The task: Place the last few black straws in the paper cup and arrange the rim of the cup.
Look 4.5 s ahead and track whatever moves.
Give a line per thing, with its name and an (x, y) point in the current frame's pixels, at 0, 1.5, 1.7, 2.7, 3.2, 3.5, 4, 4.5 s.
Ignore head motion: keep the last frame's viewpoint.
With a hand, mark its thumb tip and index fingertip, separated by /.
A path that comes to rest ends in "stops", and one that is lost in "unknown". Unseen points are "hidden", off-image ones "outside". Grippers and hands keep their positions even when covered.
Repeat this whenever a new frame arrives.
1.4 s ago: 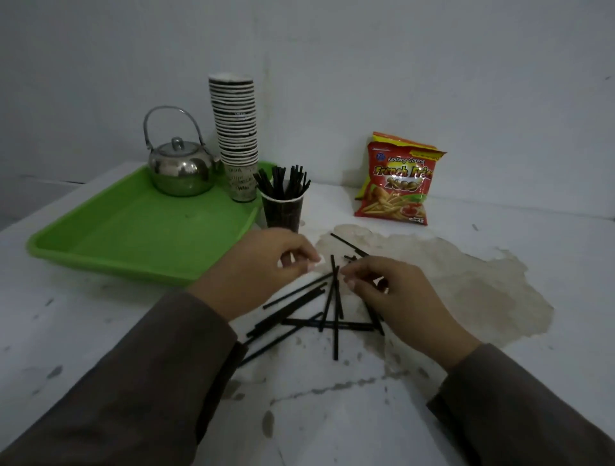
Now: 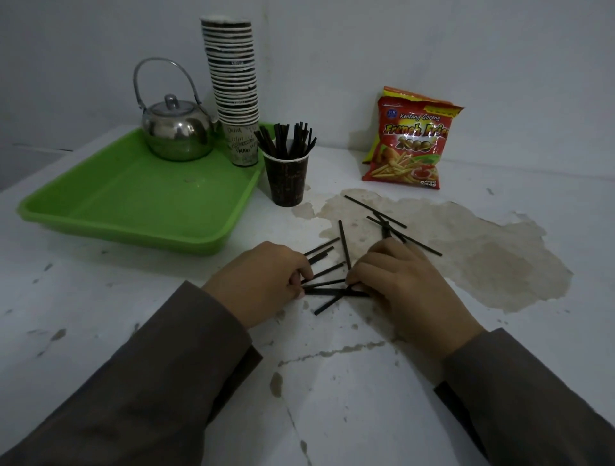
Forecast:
bunch of black straws: (312, 277) (286, 215) (284, 207) (259, 61) hidden hidden hidden hidden
bunch of black straws: (341, 292) (331, 274) (357, 244) (300, 89) hidden hidden hidden hidden
left hand: (302, 286)/(315, 273) (290, 199)/(291, 190) (289, 195)/(287, 179) (268, 64)/outside (285, 132)/(291, 105) (265, 108)/(281, 77) (375, 243)/(390, 233) (361, 249)/(348, 231)
right hand: (361, 292)/(348, 285) (340, 277)/(337, 274) (357, 243)/(347, 246) (302, 95)/(296, 88) (296, 120)/(288, 112) (324, 89)/(310, 80) (414, 242)/(399, 236) (375, 239)/(395, 241)

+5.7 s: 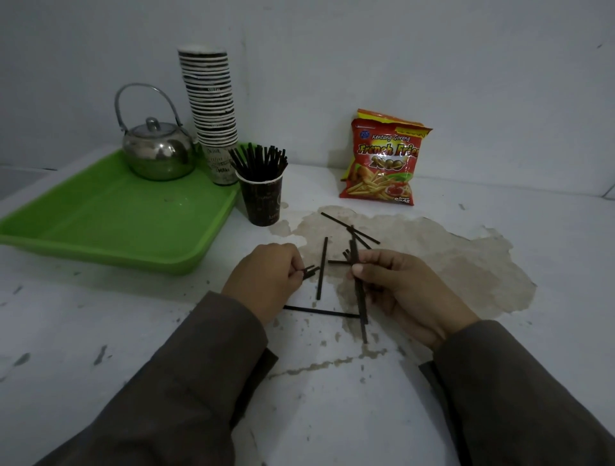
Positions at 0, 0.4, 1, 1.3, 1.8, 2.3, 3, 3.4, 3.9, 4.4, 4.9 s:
bunch of black straws: (306, 272) (296, 243) (190, 78) (209, 112) hidden hidden hidden hidden hidden hidden hidden
bunch of black straws: (358, 282) (357, 247) (281, 82) (269, 115) hidden hidden hidden hidden hidden hidden hidden
bunch of black straws: (251, 290) (251, 290) (251, 290) (251, 290) (251, 290) (251, 290) (251, 290) (306, 277) (307, 279) (306, 275) (272, 221)
bunch of black straws: hidden (372, 286) (372, 286) (372, 286) (372, 286) (372, 286) (362, 269) (357, 268) (358, 268) (356, 262) (307, 306)
left hand: (300, 267)/(303, 266) (309, 212)/(316, 182) (193, 75)/(162, 44) (220, 116)/(209, 95) (249, 144)/(252, 129) (314, 198)/(327, 179) (309, 269)/(308, 253) (299, 271)/(300, 270) (299, 270)/(307, 260) (303, 268)/(307, 265) (275, 227)/(279, 221)
right hand: (350, 271)/(344, 260) (359, 238)/(390, 186) (295, 101)/(333, 55) (280, 136)/(305, 95) (277, 149)/(271, 129) (347, 215)/(333, 207) (356, 264)/(364, 262) (374, 272)/(367, 256) (374, 273)/(363, 259) (360, 262)/(357, 258) (307, 294)/(299, 287)

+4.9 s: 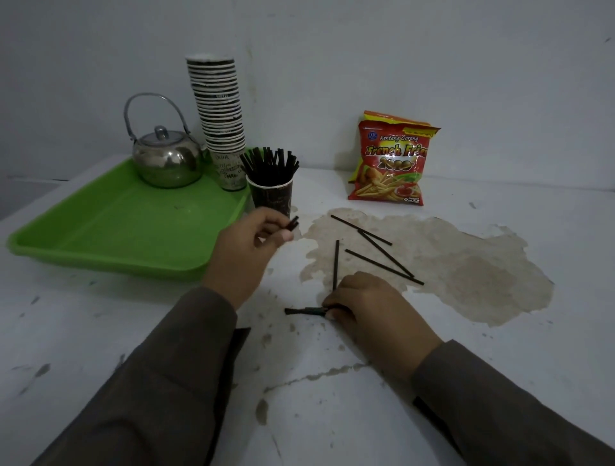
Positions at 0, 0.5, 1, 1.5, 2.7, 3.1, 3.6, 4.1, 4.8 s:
bunch of black straws: (289, 226) (277, 238) (285, 230) (209, 107) (251, 152) hidden hidden hidden hidden
bunch of black straws: (322, 310) (331, 276) (318, 211) (321, 100) (287, 144) hidden hidden hidden hidden
pair of black straws: (384, 261) (384, 261) (384, 261) (384, 261) (384, 261) (384, 261) (384, 261) (384, 261) (393, 229)
left hand: (288, 231)/(293, 225) (273, 212)/(263, 182) (281, 210)/(270, 186) (202, 102)/(169, 81) (259, 161)/(252, 146) (257, 155)/(253, 139) (259, 135)/(258, 113) (358, 231)/(346, 225) (336, 250)/(329, 253)
right hand: (322, 298)/(313, 291) (329, 276)/(327, 278) (316, 196)/(346, 147) (324, 102)/(395, 66) (284, 165)/(295, 125) (278, 157)/(284, 132) (404, 118)/(407, 93) (370, 247)/(367, 237) (391, 225)/(386, 223)

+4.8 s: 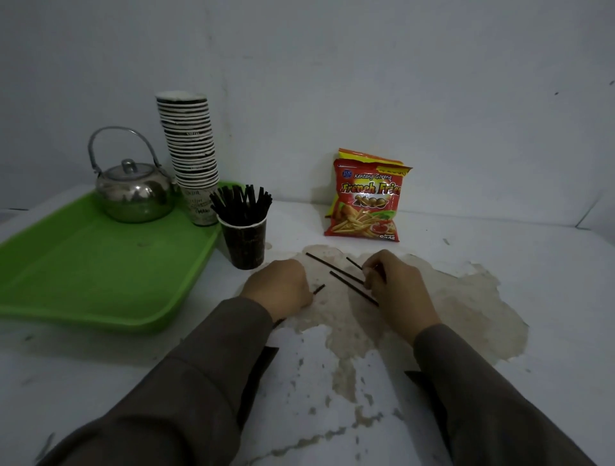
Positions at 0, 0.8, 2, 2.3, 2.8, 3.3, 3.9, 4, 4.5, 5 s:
dark paper cup: (244, 243) (244, 243) (244, 243) (244, 243) (244, 243) (244, 243) (244, 243) (253, 234) (280, 228) (285, 215)
pair of black straws: (306, 300) (340, 270) (283, 145) (182, 147) (190, 161) hidden hidden hidden hidden hidden
pair of black straws: (366, 276) (353, 278) (355, 186) (256, 122) (212, 135) hidden hidden hidden hidden hidden
left hand: (310, 293)/(303, 295) (342, 260)/(351, 259) (284, 155)/(300, 136) (166, 112)/(188, 121) (190, 145)/(161, 106) (225, 178)/(233, 165) (204, 190)/(187, 166) (211, 198)/(197, 176) (265, 205)/(269, 196) (281, 211)/(275, 185)
right hand: (366, 266)/(361, 263) (349, 277)/(349, 272) (366, 198)/(356, 191) (290, 156)/(335, 111) (257, 175)/(271, 131) (240, 205)/(233, 178) (239, 203)/(285, 171) (235, 215)/(279, 184) (276, 212)/(295, 195) (289, 200)/(293, 189)

